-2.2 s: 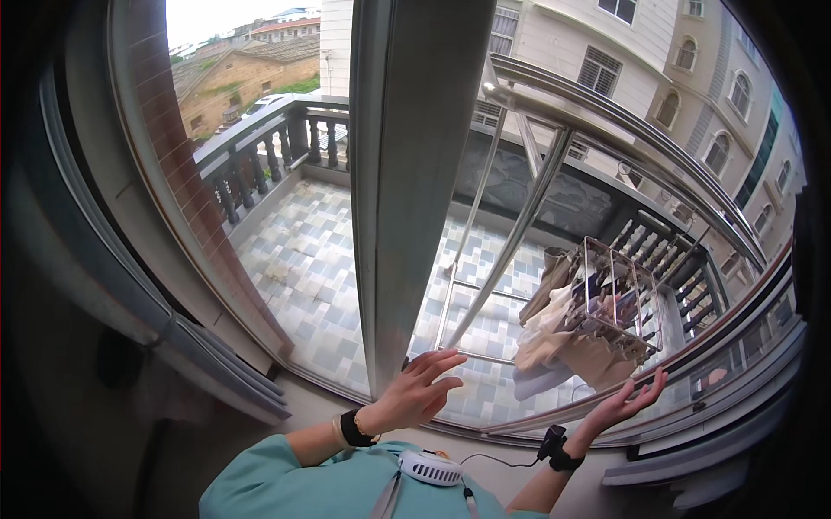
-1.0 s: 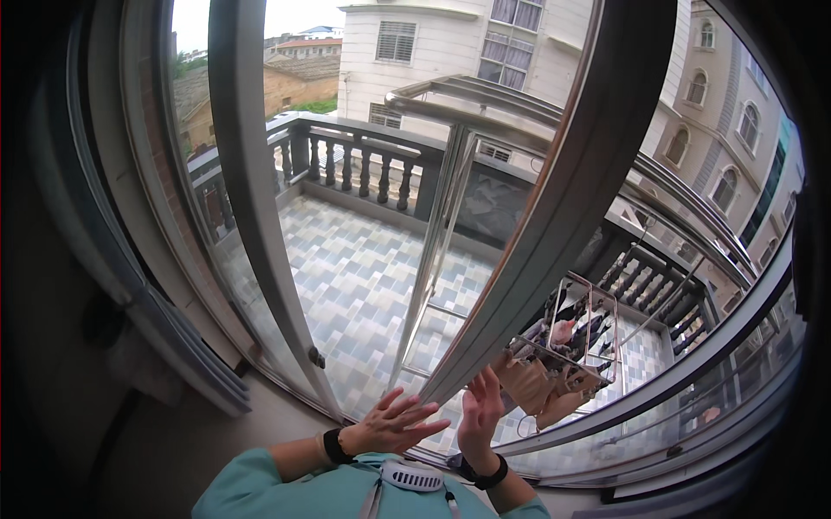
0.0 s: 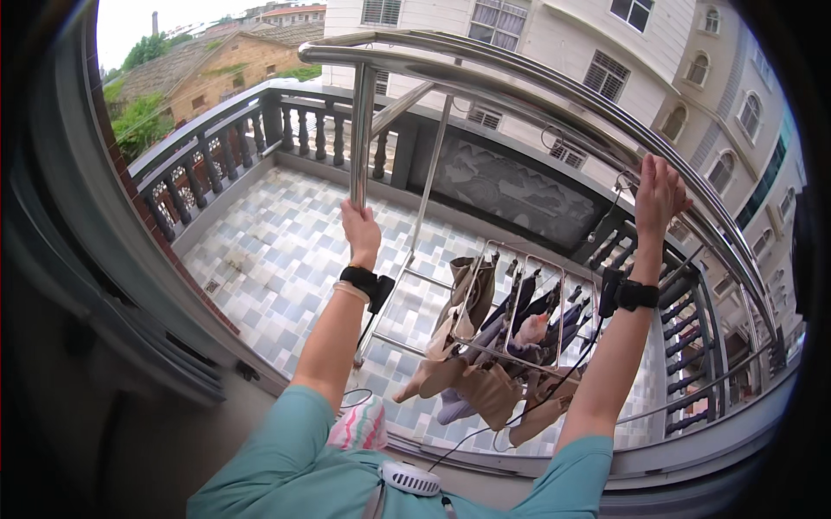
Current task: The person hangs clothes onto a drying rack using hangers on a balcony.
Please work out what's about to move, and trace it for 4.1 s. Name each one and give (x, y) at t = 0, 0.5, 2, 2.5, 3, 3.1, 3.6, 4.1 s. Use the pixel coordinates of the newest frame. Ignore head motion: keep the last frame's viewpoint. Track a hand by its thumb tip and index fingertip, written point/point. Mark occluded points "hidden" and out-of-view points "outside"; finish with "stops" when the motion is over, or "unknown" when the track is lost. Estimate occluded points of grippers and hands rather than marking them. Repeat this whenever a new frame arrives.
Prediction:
steel drying rack: (558, 114) (542, 82) (558, 94) (515, 74) stops
metal clip hanger with socks and underwear: (509, 331) (509, 331) (499, 232) (460, 242) (361, 282) (339, 280) (297, 204) (338, 110)
left hand: (367, 208)/(357, 202) (379, 161)/(367, 156) (394, 200)/(391, 175) (445, 251)/(446, 229) (349, 226)/(345, 225) (322, 218)/(324, 222) (265, 137)/(271, 144) (361, 60)/(364, 66)
right hand: (643, 158)/(643, 162) (581, 114)/(599, 113) (591, 168)/(580, 176) (479, 212)/(478, 219) (345, 238)/(345, 233) (325, 232)/(325, 230) (308, 218)/(301, 203) (369, 218)/(365, 213)

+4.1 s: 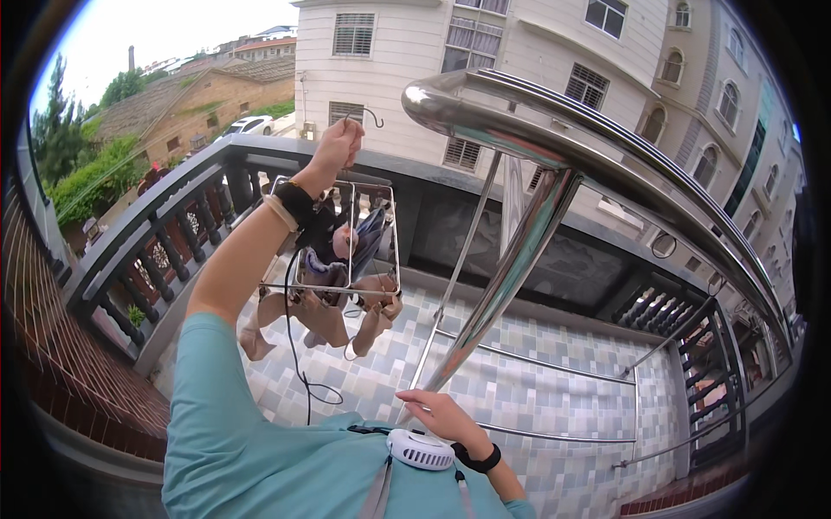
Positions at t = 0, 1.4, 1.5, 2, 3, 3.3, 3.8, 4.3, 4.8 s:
metal clip hanger with socks and underwear: (335, 253) (433, 293) stops
left hand: (356, 122)/(361, 134) (474, 357)/(459, 304) (523, 397)/(522, 341) outside unknown
right hand: (409, 408)/(400, 395) outside outside outside unknown

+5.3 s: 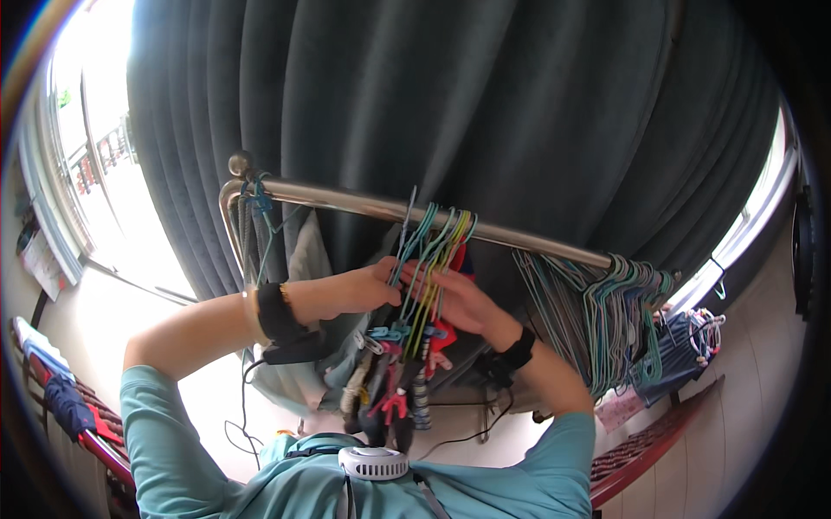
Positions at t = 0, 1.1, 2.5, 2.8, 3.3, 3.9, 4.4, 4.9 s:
bunch of clothes on hangers: (409, 337) (404, 354) (436, 363) (434, 409) (342, 433) (156, 300) (94, 222) (82, 181)
gray-green top on pale blue hanger: hidden (330, 343) (353, 314) (365, 375) hidden hidden (66, 212) (66, 177)
beige knit vest on blue hanger: (357, 383) (319, 408) hidden hidden (269, 404) (97, 280) (61, 207) (64, 161)
left hand: (395, 299)/(402, 274) (247, 329)/(244, 292) (271, 339)/(285, 324) (269, 337)/(282, 321) (270, 336)/(294, 323) (87, 261)/(93, 258) (55, 239)/(58, 237) (60, 205)/(62, 203)
right hand: (438, 271)/(415, 263) (426, 249)/(411, 250) (485, 262)/(488, 257) (473, 344)/(479, 339) (291, 469)/(291, 477) (108, 297)/(114, 299) (76, 206)/(79, 208) (80, 155)/(81, 156)

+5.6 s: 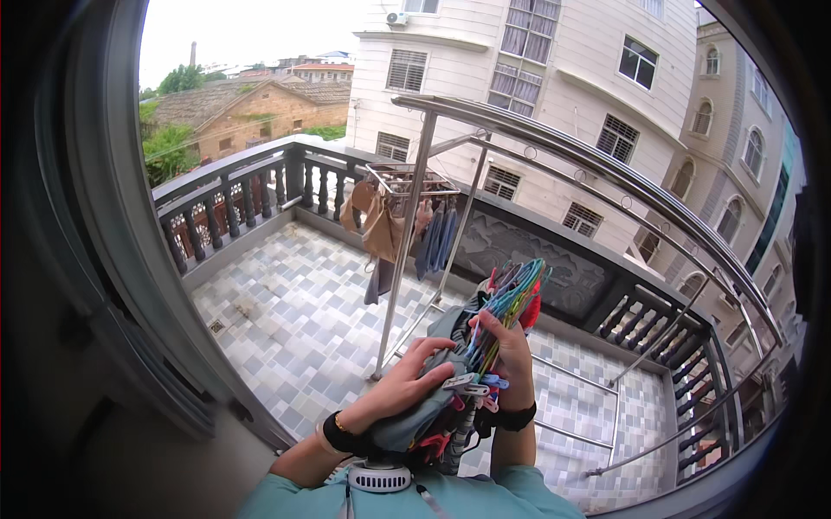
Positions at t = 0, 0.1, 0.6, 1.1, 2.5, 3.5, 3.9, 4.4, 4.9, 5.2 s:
steel drying rack: (610, 169) (610, 169) (610, 169) (610, 169) (610, 169) (558, 167) (574, 194) (571, 218) (485, 153) (466, 135)
bunch of clothes on hangers: (467, 363) (479, 345) (510, 281) (504, 293) (532, 305) (580, 344) (618, 360) (638, 361) (597, 370) (554, 342)
gray-green top on pale blue hanger: (428, 383) (442, 366) (482, 272) (469, 200) (441, 230) stops
gray-green shorts on teal hanger: hidden hidden hidden (477, 291) (521, 222) (488, 241) stops
beige knit vest on blue hanger: hidden hidden hidden (458, 349) (492, 332) (558, 336) (615, 319) (626, 330) (619, 324) (533, 320)
dark brown garment on teal hanger: hidden hidden hidden hidden hidden (534, 378) (553, 363) (573, 347) (588, 332) (551, 312)
gray shirt on mint hanger: hidden hidden hidden hidden hidden hidden (589, 335) (603, 342) (576, 354) (531, 334)
left hand: (449, 371)/(454, 350) (451, 370)/(461, 340) (482, 295)/(490, 282) (466, 208)/(469, 201) (508, 220)/(513, 223) (393, 184)/(388, 193) (358, 187)/(356, 200) (283, 197)/(282, 212) (261, 176)/(262, 190) (253, 157)/(246, 169)
right hand: (486, 314)/(484, 315) (490, 302)/(490, 303) (510, 261)/(510, 264) (531, 255)/(529, 259) (542, 267)/(539, 267) (643, 284)/(638, 280) (712, 300)/(703, 303) (714, 298)/(715, 293) (709, 284)/(705, 277) (692, 253)/(681, 248)

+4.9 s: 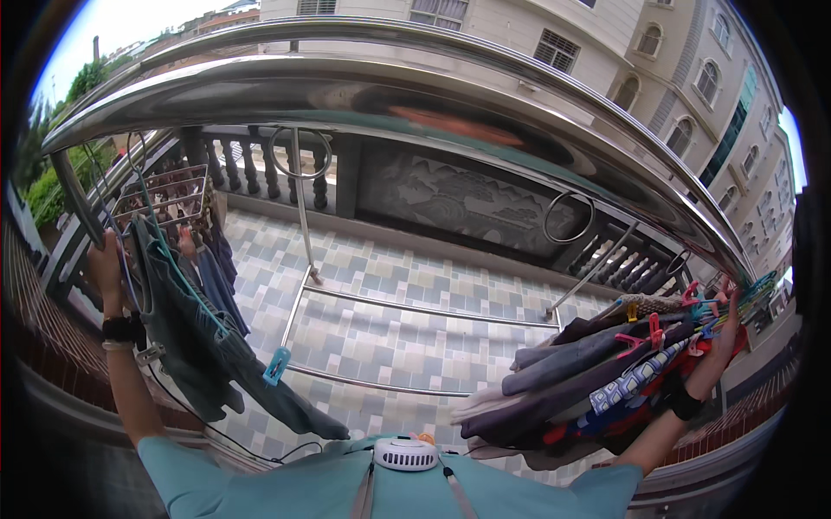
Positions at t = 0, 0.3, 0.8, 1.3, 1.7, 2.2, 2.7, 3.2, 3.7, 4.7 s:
steel drying rack: (428, 110) (412, 96) (426, 57) stops
bunch of clothes on hangers: (597, 383) (551, 372) (509, 375) (445, 356) (406, 347) (393, 359) (431, 353) (448, 355) (455, 354) (489, 350)
beige knit vest on blue hanger: (617, 315) (514, 330) (467, 344) (374, 413) (329, 349) (194, 302) (186, 317) stops
dark brown garment on teal hanger: (584, 335) (544, 329) (468, 361) (392, 442) (372, 419) (341, 374) (386, 378) (411, 375) (295, 328) (313, 388)
gray shirt on mint hanger: (571, 363) (517, 363) (442, 399) (422, 415) (392, 439) (421, 449) (424, 428) (444, 434) (411, 398) (451, 391)
left hand: (108, 230)/(116, 248) (96, 202)/(97, 219) (53, 235)/(49, 217) (431, 348)/(425, 334) (327, 310)/(327, 315) (157, 205)/(163, 222) (112, 302)/(102, 273) (417, 333)/(417, 336) (261, 249)/(270, 261) (455, 383)/(450, 347)
right hand: (731, 295)/(725, 282) (729, 273)/(714, 259) (648, 270)/(640, 253) (445, 280)/(424, 261) (384, 275)/(363, 275) (420, 279)/(407, 281) (429, 288)/(406, 279) (435, 292)/(405, 277) (466, 296)/(444, 289) (476, 305)/(449, 300)

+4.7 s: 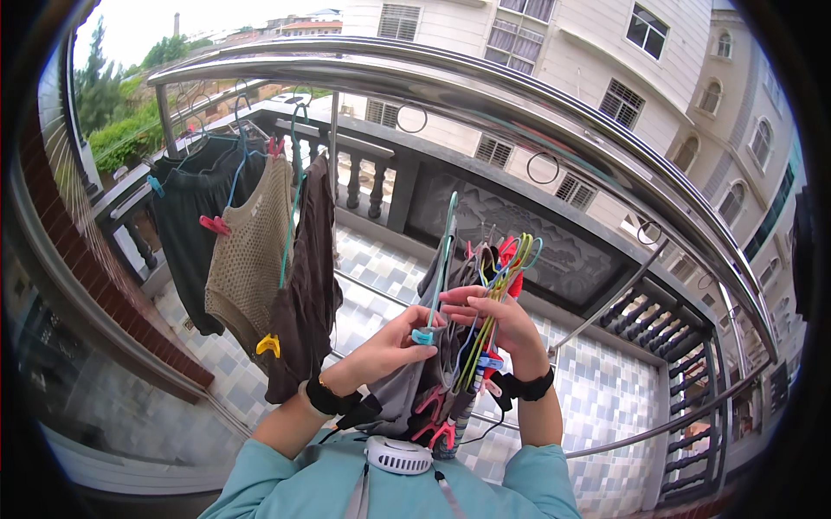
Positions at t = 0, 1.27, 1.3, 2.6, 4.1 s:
bunch of clothes on hangers: (478, 344) (488, 360) (485, 362) (536, 391) (556, 376)
gray shirt on mint hanger: (422, 337) (376, 308) stops
beige garment on pale blue hanger: hidden (459, 368) (458, 368) (471, 327) (507, 369)
beige shorts on yellow-green hanger: hidden hidden hidden (506, 398) (536, 372)
left hand: (437, 354)/(443, 327) (423, 368)/(423, 347) (433, 372)/(434, 354) (461, 316)/(467, 318) (536, 398)/(538, 385)
right hand: (473, 301)/(454, 295) (487, 323)/(471, 311) (483, 325)/(466, 313) (557, 361)/(545, 364) (559, 340)/(546, 339)

